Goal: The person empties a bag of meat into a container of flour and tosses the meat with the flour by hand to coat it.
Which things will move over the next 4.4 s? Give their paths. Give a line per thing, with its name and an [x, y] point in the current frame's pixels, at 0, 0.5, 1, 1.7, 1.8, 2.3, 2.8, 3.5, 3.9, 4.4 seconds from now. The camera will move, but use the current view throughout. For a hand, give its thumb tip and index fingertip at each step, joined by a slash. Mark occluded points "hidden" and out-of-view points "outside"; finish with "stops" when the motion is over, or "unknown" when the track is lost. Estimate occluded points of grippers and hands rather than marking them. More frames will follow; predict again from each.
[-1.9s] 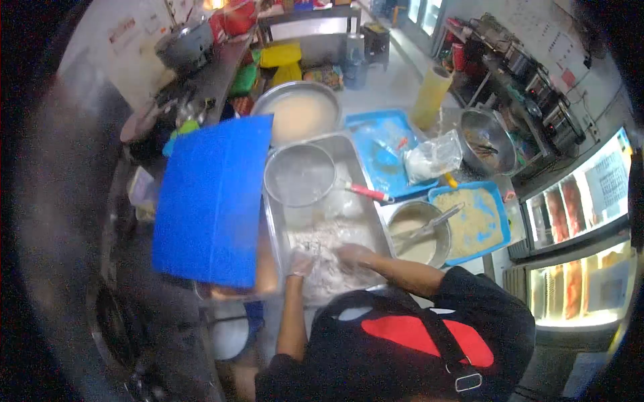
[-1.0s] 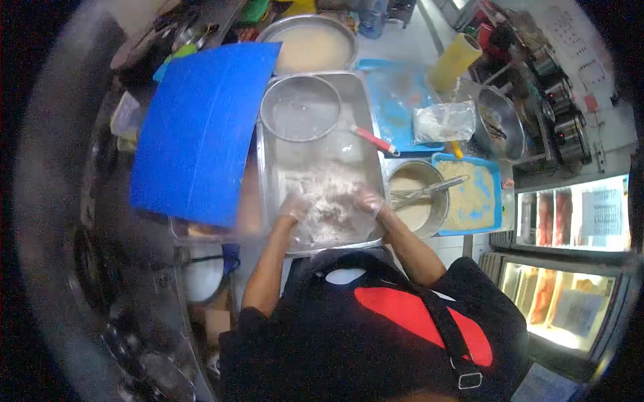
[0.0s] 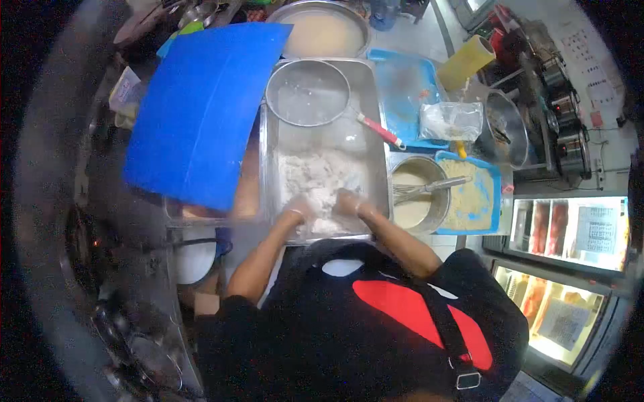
flour-coated meat pieces: [322, 193] [327, 173] [326, 176] [327, 176] [326, 177] [326, 175] [326, 175] [320, 187] [322, 186] [323, 199]
left hand: [317, 213]/[308, 209] [311, 189]/[307, 186] [324, 192]/[321, 190] [313, 188]/[310, 186] [311, 186]/[308, 186] [321, 182]/[317, 180] [305, 181]/[301, 177] [307, 187]/[304, 187] [320, 217]/[309, 214] [318, 177]/[305, 170]
right hand: [335, 201]/[337, 196] [346, 179]/[348, 167] [346, 177]/[347, 165] [346, 173]/[344, 165] [351, 174]/[348, 167] [339, 173]/[337, 172] [349, 167]/[348, 161] [322, 195]/[330, 185] [333, 209]/[339, 203] [329, 176]/[336, 166]

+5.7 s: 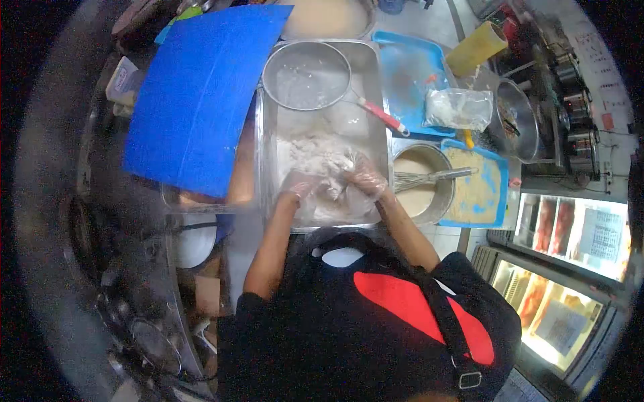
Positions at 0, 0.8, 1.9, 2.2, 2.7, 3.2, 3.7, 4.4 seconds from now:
flour-coated meat pieces: [326, 167] [325, 174] [325, 172] [321, 176] [325, 177] [324, 180] [328, 173] [330, 162]
left hand: [322, 175]/[319, 168] [303, 171]/[300, 173] [296, 177]/[294, 168] [301, 182]/[298, 176] [318, 162]/[308, 158] [310, 185]/[307, 176] [310, 185]/[300, 184] [308, 167]/[309, 165]
right hand: [340, 173]/[337, 155] [350, 172]/[350, 159] [358, 161]/[351, 155] [348, 168]/[350, 164] [335, 148]/[343, 144] [343, 192]/[340, 171] [345, 165]/[349, 158] [357, 161]/[355, 146]

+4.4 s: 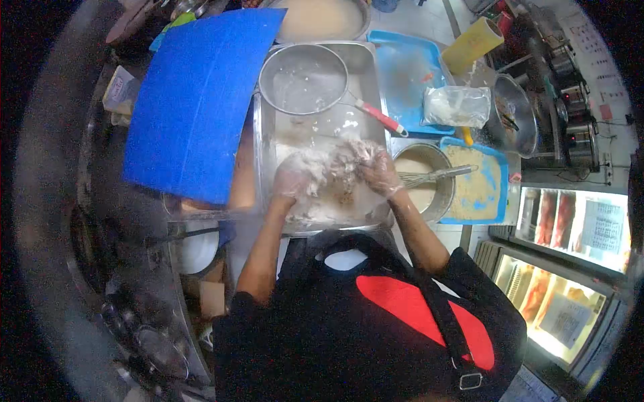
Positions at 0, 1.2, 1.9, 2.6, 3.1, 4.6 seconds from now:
left hand: [309, 171]/[309, 169] [316, 188]/[310, 184] [317, 175]/[318, 165] [324, 176]/[325, 169] [326, 176]/[328, 163] [307, 173]/[307, 172]
right hand: [357, 164]/[355, 149] [337, 177]/[339, 171] [352, 163]/[351, 152] [344, 164]/[339, 161] [346, 165]/[346, 158] [340, 170]/[340, 167]

